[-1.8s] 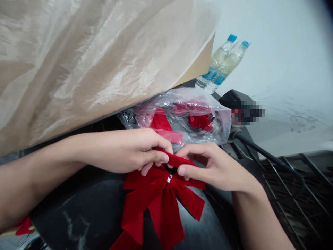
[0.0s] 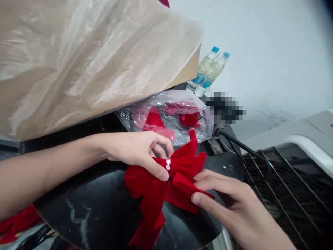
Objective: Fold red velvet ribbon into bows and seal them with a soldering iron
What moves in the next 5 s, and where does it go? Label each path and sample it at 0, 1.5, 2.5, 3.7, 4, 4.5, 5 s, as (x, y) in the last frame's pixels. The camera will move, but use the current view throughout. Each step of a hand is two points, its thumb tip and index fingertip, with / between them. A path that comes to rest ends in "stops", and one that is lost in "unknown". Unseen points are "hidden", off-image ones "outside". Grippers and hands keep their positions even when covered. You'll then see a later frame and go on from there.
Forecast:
red velvet bow: (166, 169) (175, 149) (177, 150) (179, 148) (179, 148) (179, 149) (181, 152)
short red velvet strip: (189, 187) (200, 159) (180, 148) (181, 146) (181, 146) (182, 148) (184, 151)
left hand: (173, 181)/(170, 164) (184, 140)/(174, 142) (185, 148)/(174, 144) (180, 145)/(177, 141) (183, 143)/(177, 141) (182, 146)/(179, 142) (184, 150)/(179, 147)
right hand: (189, 191)/(191, 200) (192, 169)/(191, 174) (179, 155)/(177, 158) (179, 153)/(176, 159) (180, 152)/(178, 157) (183, 152)/(181, 158) (183, 154)/(185, 162)

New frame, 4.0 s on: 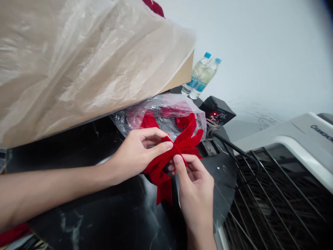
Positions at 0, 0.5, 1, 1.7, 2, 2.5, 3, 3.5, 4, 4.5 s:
red velvet bow: (173, 151) (174, 152) (175, 155) (176, 158) (177, 160) (174, 168) (174, 164) (175, 168) (177, 165) (179, 165)
short red velvet strip: (175, 149) (176, 151) (178, 154) (180, 157) (181, 159) (180, 169) (179, 164) (179, 169) (182, 166) (184, 167)
left hand: (177, 146)/(171, 144) (176, 149)/(173, 146) (177, 153)/(173, 150) (176, 157)/(174, 152) (178, 158)/(171, 149) (179, 163)/(166, 150) (178, 157)/(163, 147) (177, 163)/(170, 158) (178, 171)/(177, 164) (180, 168)/(182, 160)
right hand: (174, 156)/(172, 160) (177, 156)/(176, 161) (177, 157)/(179, 165) (181, 164)/(182, 172) (181, 166)/(184, 175) (178, 173)/(181, 179) (177, 171)/(180, 175) (176, 175)/(180, 180) (180, 171)/(181, 173) (182, 172)/(184, 173)

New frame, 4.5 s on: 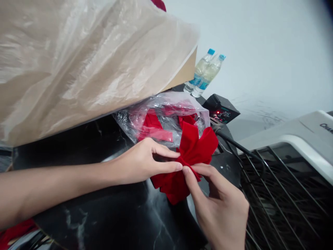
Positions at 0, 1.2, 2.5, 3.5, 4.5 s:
red velvet bow: (183, 165) (180, 183) (175, 156) (174, 164) (171, 157)
short red velvet strip: (188, 167) hidden (181, 166) (183, 170) (180, 165)
left hand: (185, 168)/(186, 159) (187, 180)/(183, 178) (182, 156)/(173, 150) (187, 165)/(172, 161) (180, 157)/(166, 152)
right hand: (186, 171)/(188, 172) (202, 200)/(188, 204) (183, 170)/(180, 175) (191, 157)/(186, 156) (186, 179)/(186, 171)

